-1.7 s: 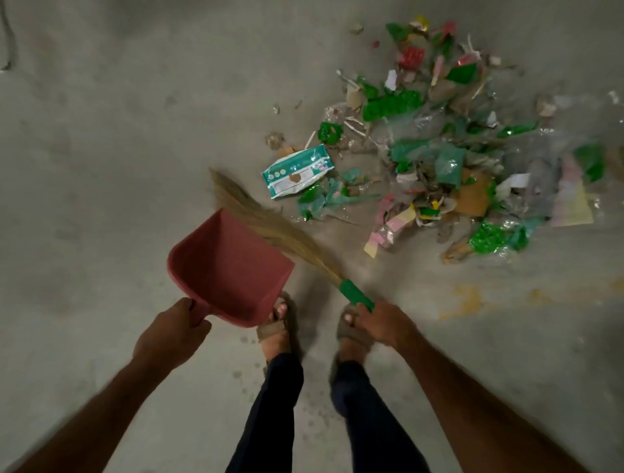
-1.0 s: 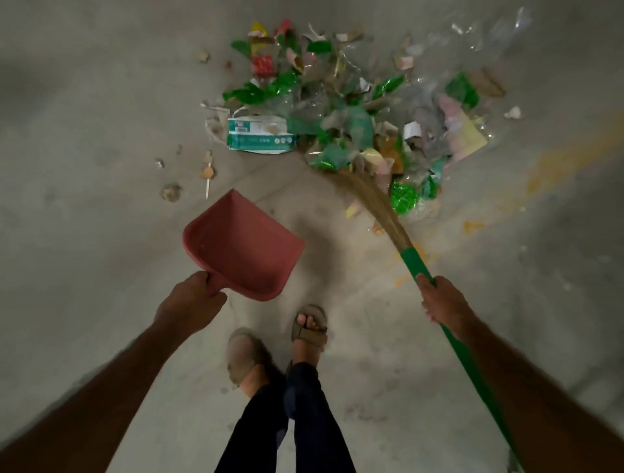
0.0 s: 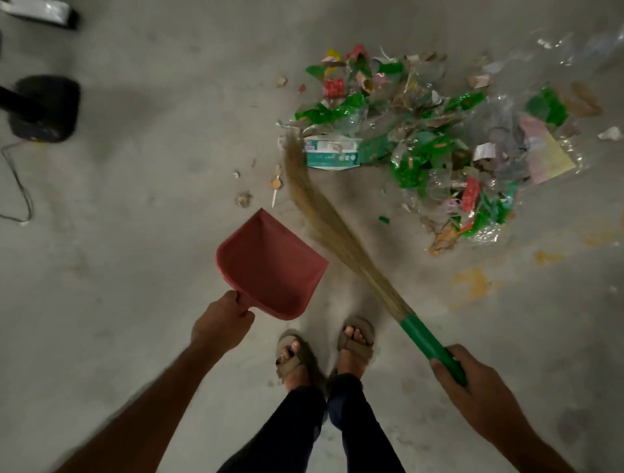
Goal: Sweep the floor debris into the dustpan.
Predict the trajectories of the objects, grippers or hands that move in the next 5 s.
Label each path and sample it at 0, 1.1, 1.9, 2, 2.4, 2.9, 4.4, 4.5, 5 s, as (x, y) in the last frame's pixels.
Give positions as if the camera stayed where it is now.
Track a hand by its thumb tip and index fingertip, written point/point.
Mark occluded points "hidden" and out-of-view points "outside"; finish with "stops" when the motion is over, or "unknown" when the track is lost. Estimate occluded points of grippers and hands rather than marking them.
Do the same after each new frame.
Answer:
pink plastic dustpan: (270, 265) (195, 172) (283, 141) (278, 139) (212, 119) (186, 72) (301, 36) (295, 41) (316, 55)
grass broom with green handle: (382, 288) (357, 221) (418, 219) (401, 219) (270, 146) (234, 88) (328, 170) (318, 192) (400, 195)
pile of plastic and paper scraps: (434, 141) (384, 109) (395, 67) (389, 59) (395, 69) (363, 49) outside outside outside
left hand: (245, 311)/(239, 304) (163, 206)/(156, 202) (244, 162)/(242, 156) (239, 161)/(237, 156) (180, 145)/(180, 139) (156, 92)/(157, 91) (259, 38)/(259, 36) (253, 41)/(252, 38) (272, 60)/(271, 56)
right hand: (433, 360)/(439, 368) (348, 252)/(350, 273) (385, 283)/(381, 297) (367, 280)/(366, 293) (275, 204)/(285, 214) (239, 119)/(256, 132) (299, 213)/(301, 229) (299, 236)/(302, 252) (377, 236)/(380, 258)

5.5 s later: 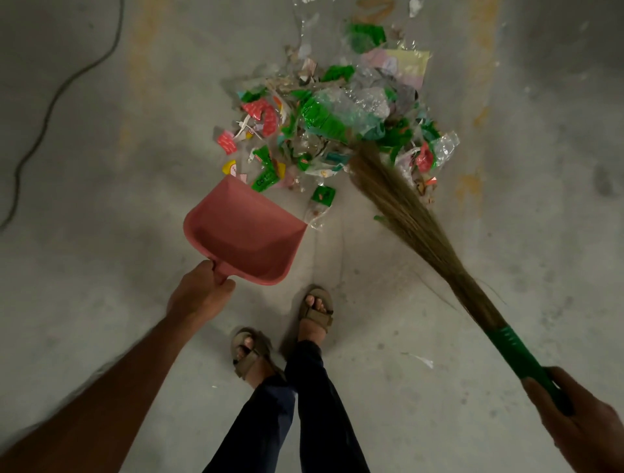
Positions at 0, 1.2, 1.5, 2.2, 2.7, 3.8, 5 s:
pink plastic dustpan: (244, 232) (143, 221) (147, 157) (129, 139) (124, 89) (88, 62) outside
grass broom with green handle: (468, 291) (309, 192) (328, 156) (315, 269) (338, 231) (219, 110) (246, 4)
pile of plastic and paper scraps: (336, 117) (325, 109) (306, 84) (293, 79) (290, 70) (299, 50) outside
left hand: (226, 280)/(219, 278) (133, 266)/(120, 268) (124, 201)/(117, 201) (84, 178)/(71, 175) (86, 134)/(72, 130) (46, 103)/(31, 94) outside
right hand: (526, 379)/(533, 378) (319, 227)/(338, 235) (349, 213)/(368, 223) (338, 322)/(361, 320) (366, 303)/(390, 315) (218, 147)/(232, 164) (220, 23)/(228, 52)

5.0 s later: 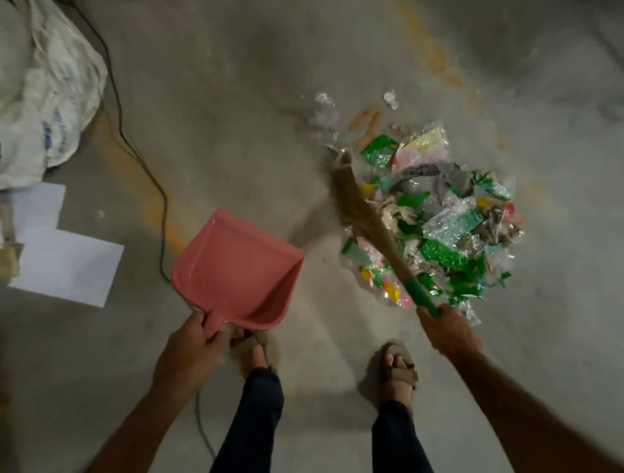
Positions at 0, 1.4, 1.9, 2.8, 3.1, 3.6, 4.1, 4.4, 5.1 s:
pink plastic dustpan: (238, 271) (312, 41) outside outside outside (484, 3) (482, 65) (474, 139) (487, 232)
grass broom with green handle: (398, 263) (374, 205) (341, 55) (311, 170) (357, 120) (331, 96) (400, 132) (401, 248) (369, 276)
pile of plastic and paper scraps: (429, 219) (457, 162) (440, 82) (453, 138) (484, 118) (496, 123) (519, 141) (499, 184) (460, 195)
bunch of plastic wrappers with grey cord: (425, 164) (430, 159) (425, 149) (425, 149) (442, 139) (480, 108) (466, 139) stops
left hand: (222, 331)/(211, 337) (266, 58)/(261, 54) outside outside outside outside (465, 14)/(473, 8) (453, 96)/(459, 94) (463, 198)/(465, 195)
right hand: (419, 308)/(431, 318) (355, 245)/(343, 259) (322, 76)/(317, 99) (277, 181)/(277, 195) (321, 111)/(312, 131) outside (356, 72)/(344, 86) (359, 197)/(352, 223) (323, 259)/(330, 277)

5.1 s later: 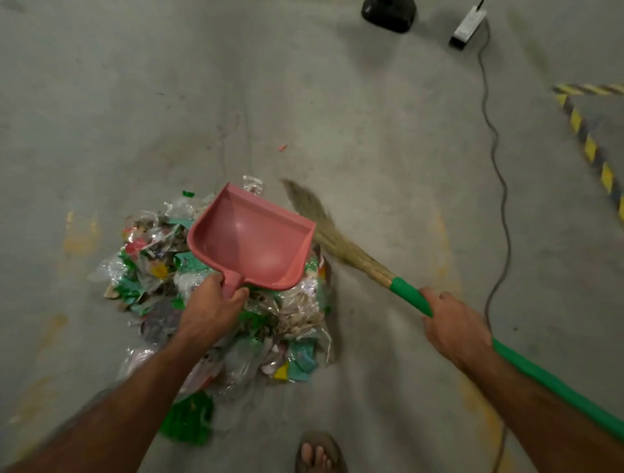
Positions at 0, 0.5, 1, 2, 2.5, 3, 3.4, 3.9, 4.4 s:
pink plastic dustpan: (252, 238) (147, 366) outside outside outside outside outside outside (129, 438)
grass broom with green handle: (376, 270) (332, 373) outside outside outside outside (191, 472) (242, 381) (242, 452)
pile of plastic and paper scraps: (219, 293) (191, 322) (61, 402) (82, 457) (124, 431) (94, 458) (127, 405) (180, 347) (166, 372)
bunch of plastic wrappers with grey cord: (161, 336) (161, 336) (161, 336) (116, 409) (129, 406) (97, 441) (85, 451) (121, 411) (143, 394)
left hand: (245, 288)/(237, 290) (138, 440)/(127, 445) outside outside outside outside outside outside (122, 469)/(125, 466)
right hand: (425, 314)/(423, 291) outside/(398, 449) outside outside outside outside outside (286, 430)/(290, 402) outside/(287, 467)

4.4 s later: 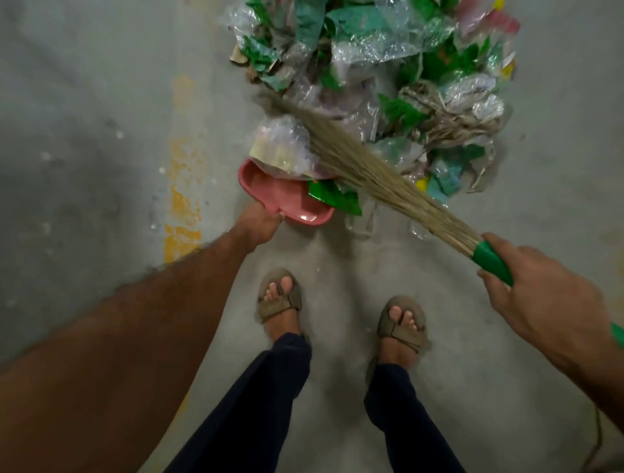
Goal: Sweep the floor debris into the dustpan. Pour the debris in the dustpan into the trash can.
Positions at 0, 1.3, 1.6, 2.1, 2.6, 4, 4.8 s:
pink plastic dustpan: (285, 190) (267, 207) (250, 229) hidden hidden outside outside
grass broom with green handle: (429, 215) (433, 274) outside hidden hidden hidden outside
pile of plastic and paper scraps: (380, 83) (395, 53) (393, 45) stops
bunch of plastic wrappers with grey cord: (307, 144) (287, 165) (291, 143) outside hidden outside outside
left hand: (281, 214)/(281, 215) (264, 239)/(253, 240) (240, 299)/(225, 299) unknown
right hand: (485, 276)/(490, 237) (504, 374)/(507, 315) outside unknown

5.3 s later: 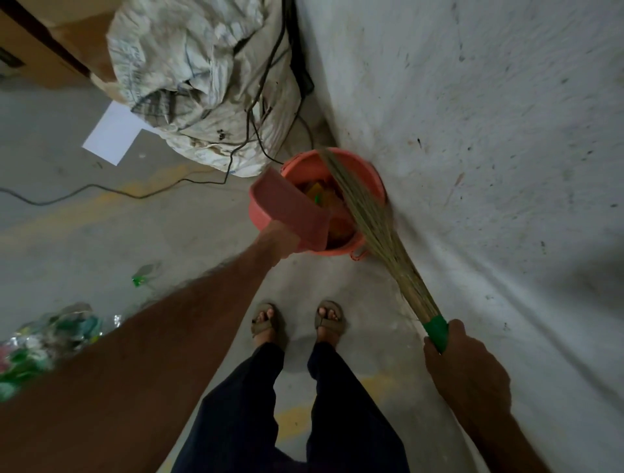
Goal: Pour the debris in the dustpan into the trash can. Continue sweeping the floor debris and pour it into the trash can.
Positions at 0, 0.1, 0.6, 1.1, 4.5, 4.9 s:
pink plastic dustpan: (289, 210) (285, 216) (154, 295) outside (61, 408) (56, 423)
grass broom with green handle: (406, 275) (399, 277) (296, 298) (32, 440) hidden outside
pile of plastic and paper scraps: (49, 346) (49, 346) (49, 346) (49, 346) hidden outside
left hand: (293, 237)/(295, 246) (291, 242)/(288, 246) (172, 340)/(174, 340) outside (76, 406)/(84, 404) (74, 418)/(78, 416)
right hand: (426, 336)/(443, 336) (423, 341)/(441, 342) (340, 356)/(356, 344) (90, 464)/(110, 436) unknown

